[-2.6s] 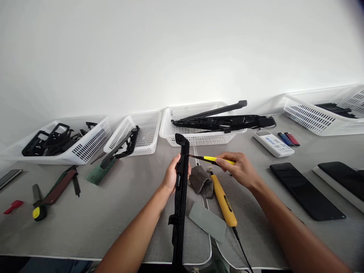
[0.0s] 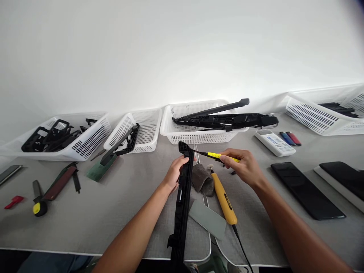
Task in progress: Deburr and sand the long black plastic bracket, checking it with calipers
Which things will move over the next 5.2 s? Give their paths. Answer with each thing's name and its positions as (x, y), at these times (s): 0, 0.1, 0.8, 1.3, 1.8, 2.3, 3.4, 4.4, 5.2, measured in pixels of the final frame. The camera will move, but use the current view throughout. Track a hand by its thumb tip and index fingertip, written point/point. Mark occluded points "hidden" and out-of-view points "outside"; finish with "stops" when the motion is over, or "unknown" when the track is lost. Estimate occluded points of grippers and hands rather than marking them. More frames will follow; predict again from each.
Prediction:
left hand: (190, 157)/(196, 160) (190, 157)/(196, 160) (189, 158)/(195, 161) (190, 157)/(195, 160) (193, 159)/(198, 163) (195, 162)/(198, 159) (198, 164)/(199, 166) stops

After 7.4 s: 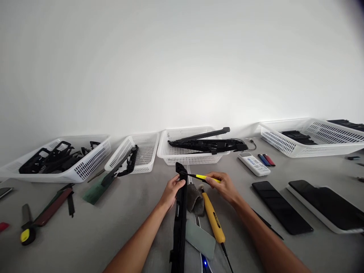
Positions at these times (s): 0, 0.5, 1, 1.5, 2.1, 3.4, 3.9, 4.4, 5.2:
yellow and black utility knife: (203, 177) (205, 174) (204, 176) (202, 180) (201, 181) (197, 180) (195, 181) (195, 180) (195, 187)
left hand: (187, 179)/(187, 175) (186, 177)/(188, 179) (181, 174)/(181, 180) (179, 172)/(181, 175) (179, 173)/(181, 174) (176, 173)/(176, 172) (171, 174)/(172, 174) stops
right hand: (204, 177)/(203, 182) (207, 174)/(206, 179) (206, 177)/(205, 181) (204, 179)/(204, 184) (204, 181)/(203, 186) (199, 181)/(197, 185) (196, 181)/(195, 187) (197, 180)/(196, 186) (196, 186)/(196, 192)

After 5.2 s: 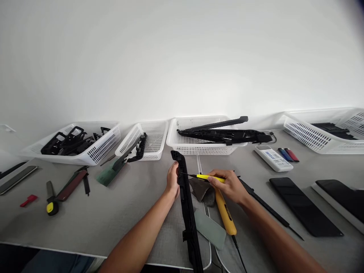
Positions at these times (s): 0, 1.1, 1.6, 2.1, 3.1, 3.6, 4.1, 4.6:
long black plastic bracket: (188, 209) (188, 210) (185, 211) (184, 207) (198, 196) (189, 192) (191, 180) (192, 181)
yellow and black utility knife: (205, 177) (205, 180) (206, 181) (206, 180) (213, 168) (210, 173) (215, 166) (217, 168)
left hand: (180, 161)/(182, 164) (180, 160)/(181, 165) (179, 160)/(180, 167) (177, 159)/(180, 168) (188, 161)/(188, 168) (182, 158)/(184, 169) (190, 163)/(190, 174) (189, 163)/(192, 174)
right hand: (207, 177)/(206, 183) (206, 180)/(204, 185) (208, 181)/(207, 185) (208, 180)/(207, 185) (215, 169)/(212, 172) (212, 173)/(210, 177) (217, 166)/(214, 169) (219, 166)/(216, 170)

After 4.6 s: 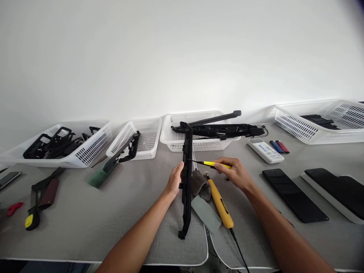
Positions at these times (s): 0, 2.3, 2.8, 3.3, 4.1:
long black plastic bracket: (187, 178) (181, 173) (185, 177) (185, 177) hidden
yellow and black utility knife: (212, 164) (206, 176) (202, 166) (201, 167) (207, 163)
left hand: (183, 160)/(187, 172) (176, 157)/(181, 167) (178, 160)/(184, 169) (179, 160)/(183, 167) unknown
right hand: (213, 162)/(211, 166) (208, 173)/(206, 178) (205, 167)/(201, 168) (204, 167)/(201, 168) (209, 165)/(206, 165)

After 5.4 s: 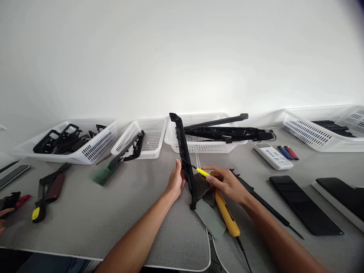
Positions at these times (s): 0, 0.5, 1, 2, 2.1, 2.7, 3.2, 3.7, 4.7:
yellow and black utility knife: (205, 174) (206, 176) (205, 181) (208, 180) (208, 181) (207, 181) (208, 182) (209, 183) (209, 172)
left hand: (178, 159)/(187, 167) (180, 158)/(190, 159) (184, 160)/(188, 160) (182, 159)/(186, 164) (182, 159)/(186, 163) (182, 159)/(186, 165) (184, 160)/(186, 166) (183, 160)/(184, 165) (179, 159)/(187, 169)
right hand: (206, 175)/(199, 170) (206, 174)/(199, 166) (203, 180)/(194, 169) (204, 181)/(195, 171) (205, 181)/(195, 171) (206, 183)/(194, 174) (206, 183)/(195, 174) (206, 184)/(197, 176) (210, 172)/(209, 173)

